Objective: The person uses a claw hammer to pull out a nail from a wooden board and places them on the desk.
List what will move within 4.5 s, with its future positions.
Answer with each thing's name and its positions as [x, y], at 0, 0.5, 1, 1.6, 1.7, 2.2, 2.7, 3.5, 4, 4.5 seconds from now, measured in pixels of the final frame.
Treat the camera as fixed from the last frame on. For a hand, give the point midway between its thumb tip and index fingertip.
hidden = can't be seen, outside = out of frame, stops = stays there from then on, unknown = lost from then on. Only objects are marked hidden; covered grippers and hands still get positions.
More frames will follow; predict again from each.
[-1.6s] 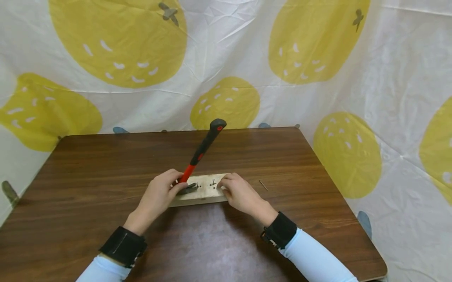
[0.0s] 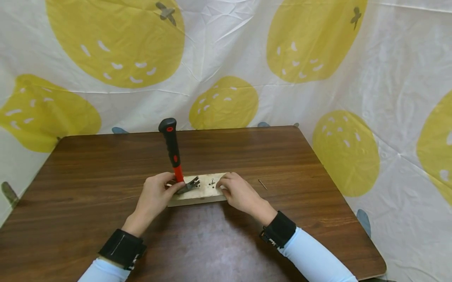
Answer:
red and black claw hammer: [175, 159] [175, 160] [169, 159] [163, 158] [162, 158] [159, 156] [162, 157] stops
metal nail: [196, 183] [196, 182] [196, 182] [195, 181] [195, 181] [196, 180] [202, 183] hidden hidden [214, 180]
right hand: [217, 185] [216, 185] [216, 185] [216, 184] [216, 183] [211, 175] [202, 174] [200, 181] [201, 180] [211, 173]

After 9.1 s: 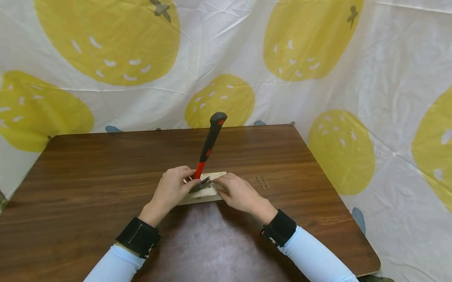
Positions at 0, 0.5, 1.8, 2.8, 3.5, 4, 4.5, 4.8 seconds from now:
red and black claw hammer: [205, 155] [199, 156] [184, 157] [169, 159] [166, 158] [171, 157] [175, 157] [176, 160]
left hand: [199, 176] [198, 177] [194, 177] [190, 175] [189, 177] [189, 180] [190, 183] [189, 184]
right hand: [212, 183] [217, 184] [217, 185] [216, 179] [206, 176] [201, 183] [202, 186] [205, 182]

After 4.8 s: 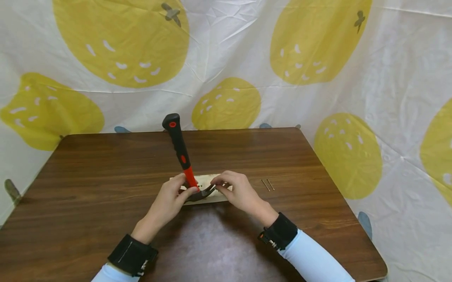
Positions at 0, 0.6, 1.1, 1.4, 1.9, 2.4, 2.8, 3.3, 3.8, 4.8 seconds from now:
red and black claw hammer: [184, 160] [181, 160] [182, 160] [186, 160] [188, 160] [184, 160] [184, 161] [183, 161] [181, 161] [195, 161]
metal nail: [215, 186] [241, 177] hidden hidden hidden hidden hidden hidden hidden hidden
right hand: [211, 182] [238, 174] [252, 179] [256, 182] [261, 178] [264, 178] [264, 176] [252, 175] [237, 180] [202, 181]

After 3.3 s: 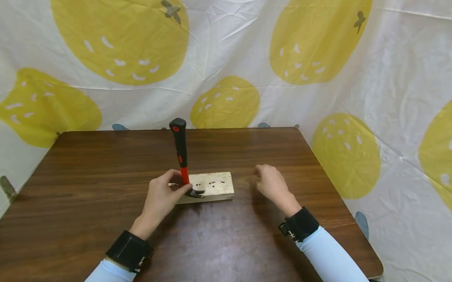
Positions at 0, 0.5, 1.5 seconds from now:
red and black claw hammer: [182, 160] [180, 160] [195, 160]
left hand: [188, 179] [188, 178] [199, 179]
right hand: [251, 174] [236, 179] [201, 180]

